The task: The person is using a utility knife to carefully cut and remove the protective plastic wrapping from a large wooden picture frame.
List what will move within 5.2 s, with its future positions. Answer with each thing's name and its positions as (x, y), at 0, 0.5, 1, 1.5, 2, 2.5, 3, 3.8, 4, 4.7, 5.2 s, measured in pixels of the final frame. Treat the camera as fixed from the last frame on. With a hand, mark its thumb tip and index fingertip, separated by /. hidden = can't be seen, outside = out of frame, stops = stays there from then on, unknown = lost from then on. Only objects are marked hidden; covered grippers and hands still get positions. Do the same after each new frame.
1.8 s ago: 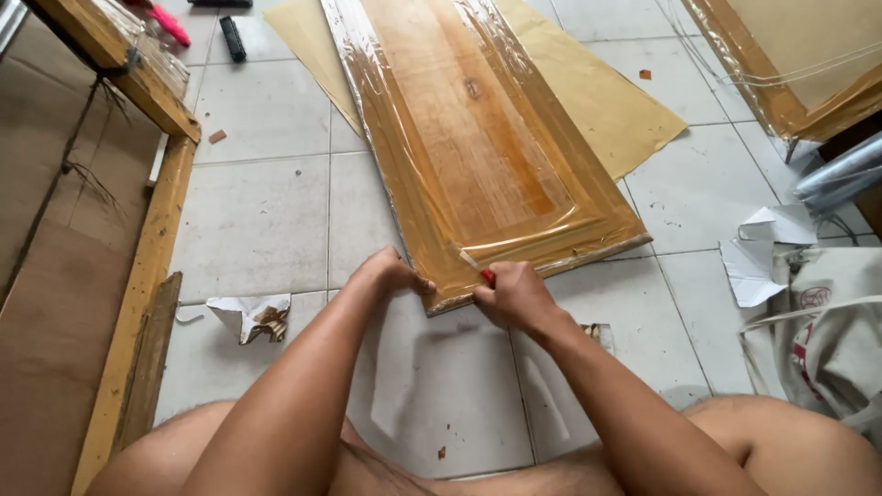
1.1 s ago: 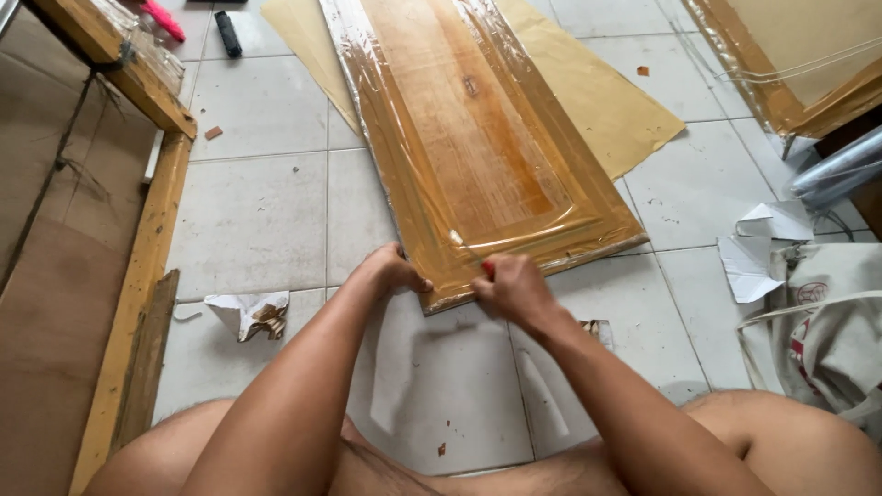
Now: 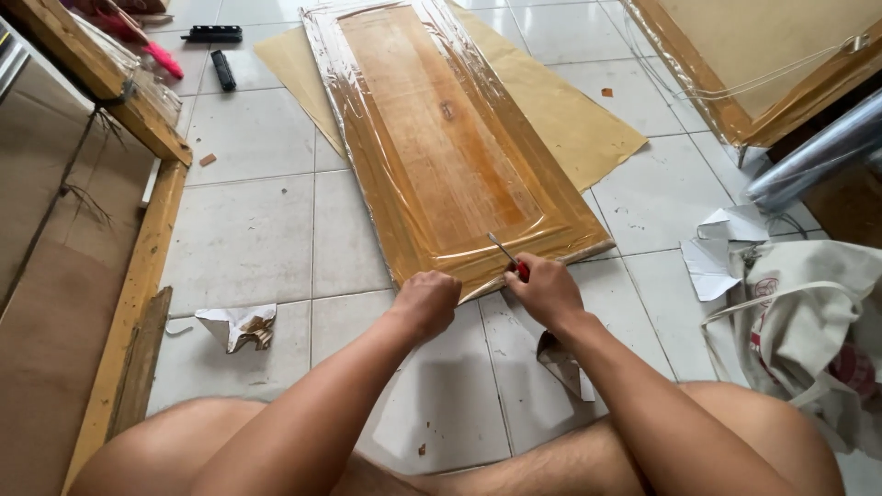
red-handled screwdriver and utility knife bunch: (520, 267) (500, 276) (498, 273) (493, 280) (537, 257) (528, 269) (505, 281) (572, 267) (557, 298) (549, 303) (539, 307)
left hand: (443, 306)/(448, 304) (455, 302)/(440, 303) (456, 304)/(439, 305) (457, 304)/(439, 305) (466, 312)/(464, 294) (450, 312)/(456, 307) (466, 298)/(470, 303) (470, 303)/(466, 297) (474, 309)/(475, 288) (467, 309)/(487, 274) (464, 307)/(485, 275)
right hand: (507, 278)/(513, 282) (493, 286)/(490, 286) (488, 287)/(498, 292) (488, 297)/(493, 296) (533, 274)/(532, 268) (521, 289)/(522, 281) (508, 299)/(507, 294) (562, 283)/(572, 285) (548, 316)/(556, 312) (556, 307)/(546, 313) (538, 314)/(532, 322)

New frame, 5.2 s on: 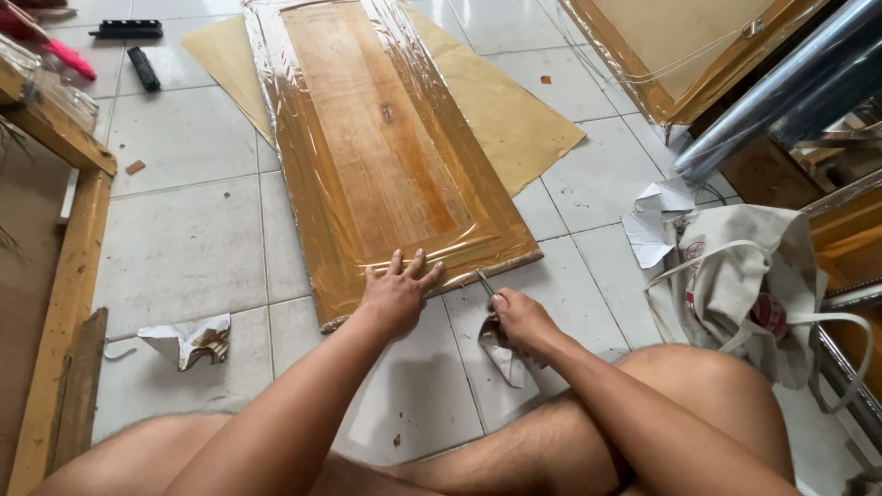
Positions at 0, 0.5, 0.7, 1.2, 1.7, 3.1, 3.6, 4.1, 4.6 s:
red-handled screwdriver and utility knife bunch: (493, 295) (490, 284) (512, 234) (478, 254) (483, 259) (473, 262) stops
left hand: (419, 303)/(438, 268) (418, 300)/(436, 265) (421, 300)/(439, 263) (431, 303)/(436, 265) (425, 302)/(436, 269) (426, 306)/(434, 275) (438, 303)/(430, 278) stops
right hand: (493, 302)/(488, 310) (493, 275)/(488, 298) (503, 237)/(506, 267) (476, 265)/(481, 266) (480, 273)/(488, 277) (472, 274)/(487, 277) (470, 276)/(486, 280) stops

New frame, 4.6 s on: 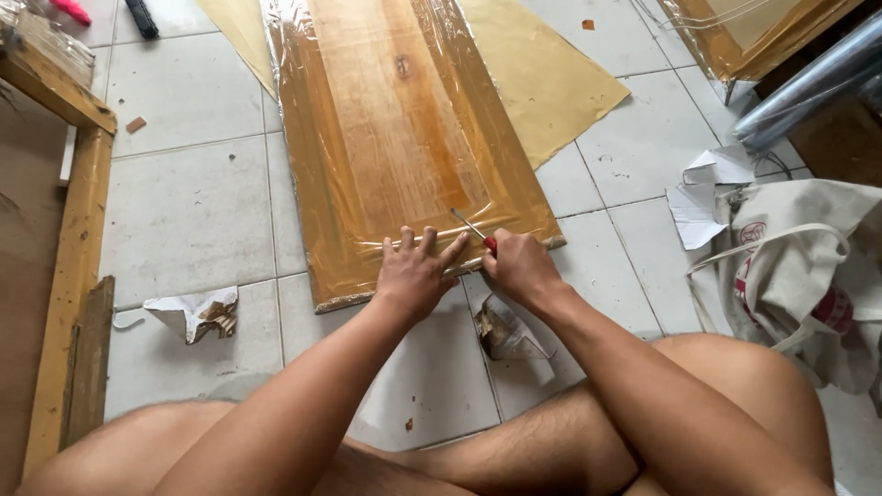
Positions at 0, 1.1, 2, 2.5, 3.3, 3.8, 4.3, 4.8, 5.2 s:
plastic-wrapped wooden picture frame: (386, 99) (386, 102) (350, 121) (361, 133) (362, 131) (364, 132) (366, 129) (367, 129) (359, 120)
red-handled screwdriver and utility knife bunch: (488, 242) (533, 218) (435, 281) (450, 272) (466, 265) (450, 275) (467, 252) (460, 271) (505, 254)
left hand: (453, 281)/(462, 235) (450, 281)/(461, 235) (368, 299)/(366, 260) (386, 295)/(386, 255) (388, 293)/(390, 254) (388, 293)/(392, 253) (388, 286)/(392, 257) (392, 270)/(393, 256) (424, 287)/(424, 277)
right hand: (484, 256)/(496, 260) (520, 227)/(536, 251) (438, 294)/(441, 292) (452, 287)/(462, 289) (467, 280)/(475, 280) (450, 288)/(458, 290) (465, 267)/(465, 267) (463, 288)/(470, 285) (503, 277)/(505, 273)

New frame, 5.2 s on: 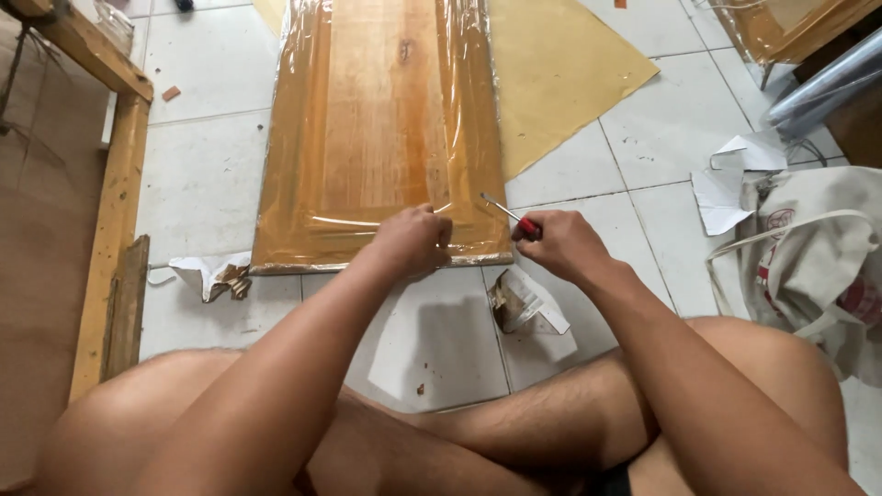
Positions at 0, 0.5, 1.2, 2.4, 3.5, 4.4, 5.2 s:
plastic-wrapped wooden picture frame: (380, 85) (396, 80) (394, 79) (391, 79) (392, 75) (389, 80) (412, 56)
red-handled screwdriver and utility knife bunch: (525, 226) (510, 245) (514, 230) (502, 237) (505, 231) (549, 224) (625, 183)
left hand: (442, 257)/(442, 248) (457, 260)/(459, 251) (455, 258)/(457, 249) (465, 245)/(465, 242) (468, 243)/(461, 235) (476, 271)/(477, 252) (430, 245)/(434, 247)
right hand: (521, 249)/(524, 246) (508, 266)/(522, 266) (508, 250)/(528, 257) (501, 265)/(518, 262) (503, 252)/(515, 257) (539, 248)/(540, 240) (614, 191)/(616, 187)

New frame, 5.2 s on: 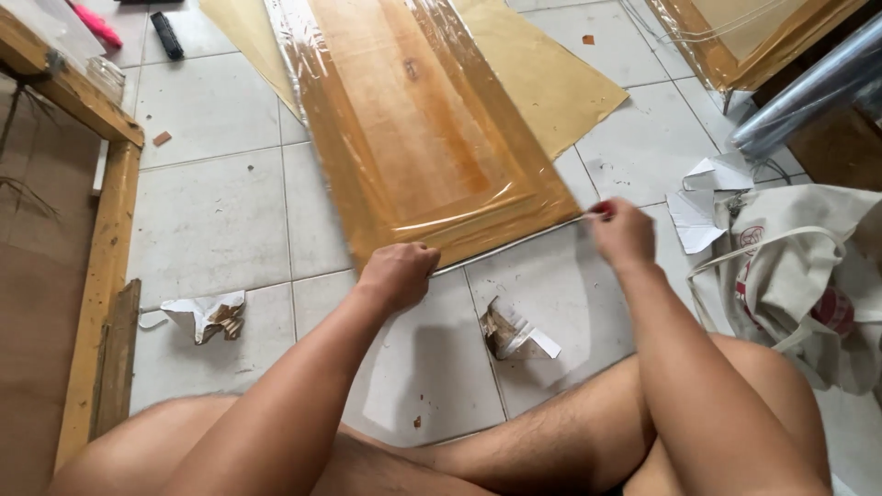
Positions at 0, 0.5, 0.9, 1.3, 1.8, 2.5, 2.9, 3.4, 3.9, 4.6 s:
plastic-wrapped wooden picture frame: (400, 96) (406, 91) (426, 80) (432, 76) (411, 81) (368, 82) (367, 83) (369, 104) (369, 129) (389, 107)
red-handled screwdriver and utility knife bunch: (599, 209) (515, 247) (546, 238) (600, 227) (683, 204) (545, 214) (561, 220) (561, 235) (587, 232) (554, 225)
brown paper sheets: (531, 76) (531, 76) (531, 76) (531, 76) (531, 76) (360, 185) (341, 187) (352, 202) (327, 221) (326, 198)
left hand: (419, 272)/(423, 274) (386, 229)/(354, 226) (431, 212)/(421, 224) (413, 179)/(403, 177) (471, 198)/(465, 190) (456, 276)/(433, 230) (374, 219)/(376, 205) (348, 193)/(337, 208) (431, 242)/(427, 249) (395, 213)/(373, 177)
right hand: (590, 217)/(591, 214) (498, 239)/(512, 243) (515, 227)/(542, 229) (573, 221)/(590, 211) (666, 185)/(679, 201) (525, 203)/(534, 215) (543, 216)/(547, 226) (540, 233)/(547, 240) (563, 241)/(588, 224) (555, 243)/(545, 207)

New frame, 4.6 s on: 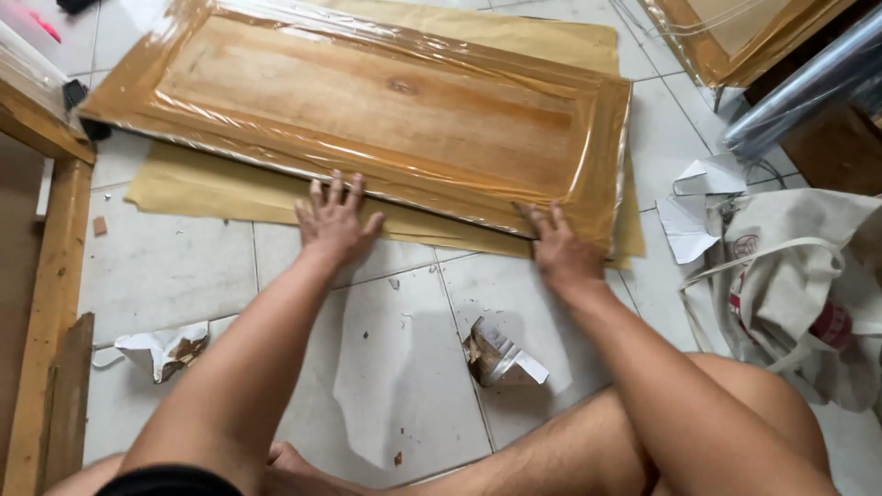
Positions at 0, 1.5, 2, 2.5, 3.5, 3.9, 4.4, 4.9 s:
plastic-wrapped wooden picture frame: (375, 107) (379, 126) (382, 130) (373, 142) (400, 145) (386, 140) stops
red-handled screwdriver and utility knife bunch: (540, 227) (666, 229) (693, 219) (687, 246) (743, 255) (703, 283) (710, 314) (696, 308)
brown paper sheets: (310, 200) (342, 255) stops
left hand: (381, 215)/(359, 178) (615, 267)/(617, 214) (628, 265)/(620, 215) (388, 188)/(384, 193) (513, 245)/(497, 272) (574, 290)/(555, 262) (615, 315)/(610, 261) (624, 313)/(618, 259)
right hand: (541, 245)/(531, 210) (648, 233)/(660, 220) (677, 211)/(671, 227) (675, 229)/(672, 235) (757, 292)/(739, 271) (700, 297)/(699, 277) (706, 325)/(710, 299) (699, 322)/(694, 301)

